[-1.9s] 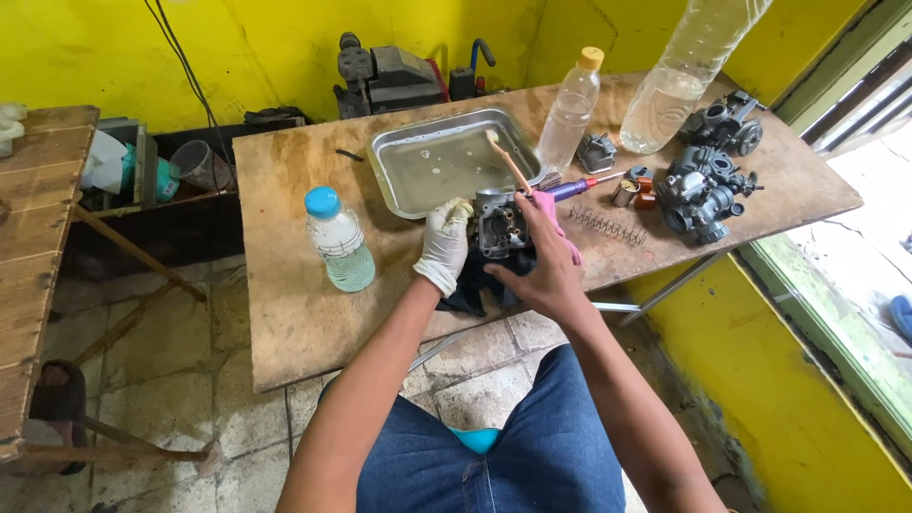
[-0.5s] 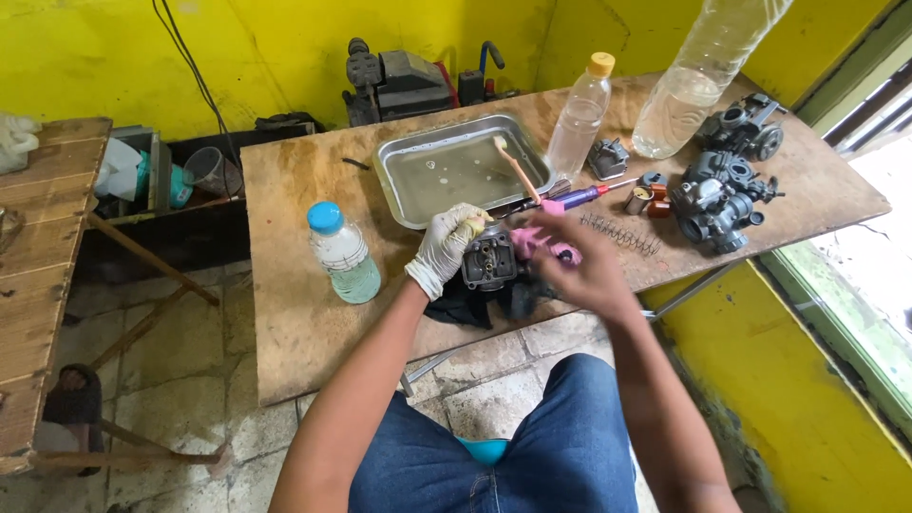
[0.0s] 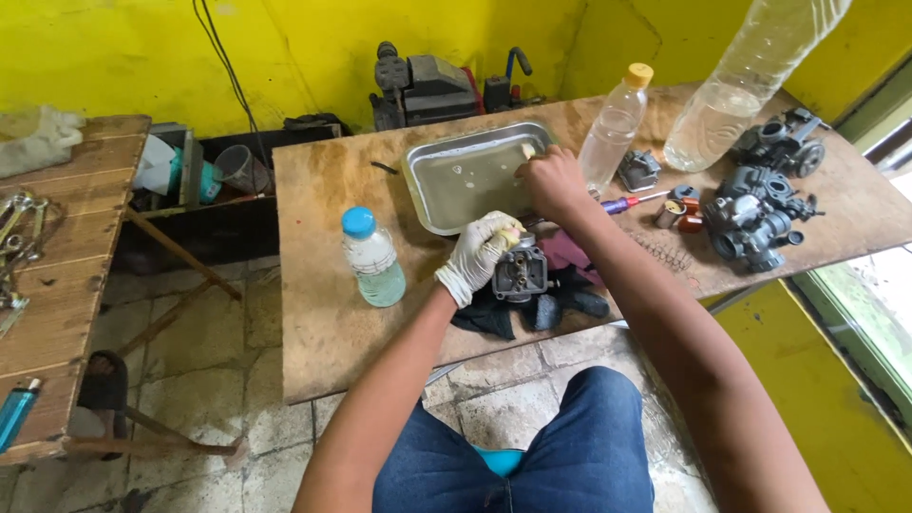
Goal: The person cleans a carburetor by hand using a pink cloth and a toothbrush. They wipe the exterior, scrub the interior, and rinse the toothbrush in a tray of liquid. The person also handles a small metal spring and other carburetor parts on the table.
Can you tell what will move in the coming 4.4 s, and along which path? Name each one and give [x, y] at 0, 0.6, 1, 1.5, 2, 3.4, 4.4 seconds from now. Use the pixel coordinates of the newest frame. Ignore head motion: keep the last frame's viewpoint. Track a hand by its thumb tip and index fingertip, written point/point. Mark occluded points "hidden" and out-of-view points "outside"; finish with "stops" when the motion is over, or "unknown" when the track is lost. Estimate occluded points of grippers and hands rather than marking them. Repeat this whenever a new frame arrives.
right hand: [526, 178]/[520, 179] [520, 176]/[511, 176] [523, 169]/[514, 161] [519, 177]/[511, 168] [496, 203]/[494, 203] [541, 209]/[539, 209] [522, 194]/[516, 195]

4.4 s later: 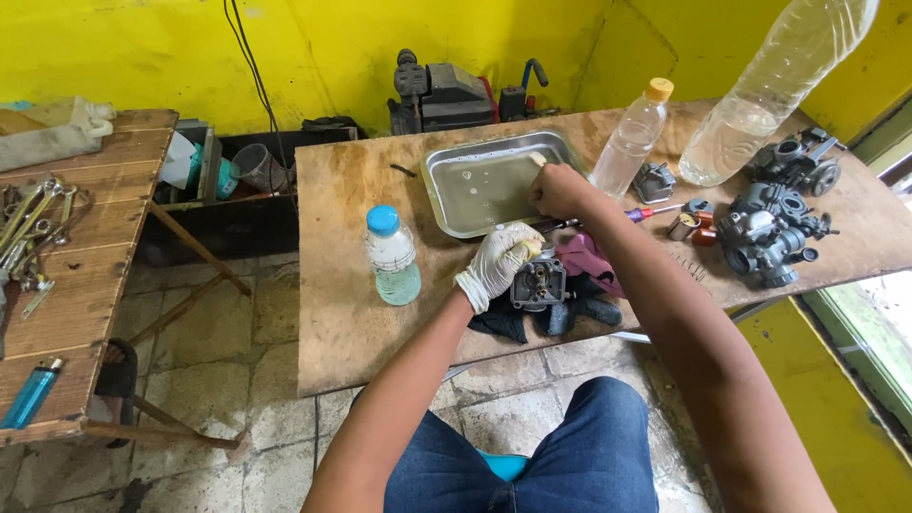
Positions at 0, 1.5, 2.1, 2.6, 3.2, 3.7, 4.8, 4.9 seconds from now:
peach toothbrush: [554, 175] [573, 180] stops
tiny brass carburetor jet: hidden hidden hidden hidden hidden [547, 184] [573, 263] [603, 254]
right hand: [539, 204]/[533, 204] [546, 188]/[543, 186] [541, 191]/[531, 180] [541, 200]/[540, 201] [543, 190]/[537, 182] [547, 188]/[544, 184] [578, 268]/[587, 247] [602, 253]/[604, 242]

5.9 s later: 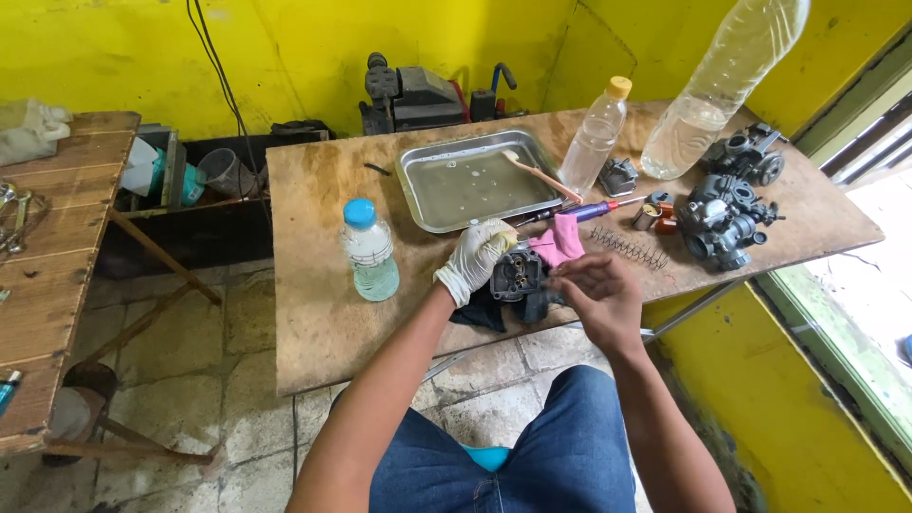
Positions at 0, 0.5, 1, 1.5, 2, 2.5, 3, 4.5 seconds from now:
tiny brass carburetor jet: [551, 278] [545, 286] [537, 295] [525, 280] [521, 281] [518, 283] [520, 276] [516, 283]
right hand: [553, 284]/[570, 265] [643, 502]/outside [539, 305]/[544, 294] [528, 287]/[526, 282] [524, 290]/[520, 288] [525, 288]/[521, 284] [520, 288]/[517, 281] [516, 287]/[525, 285]

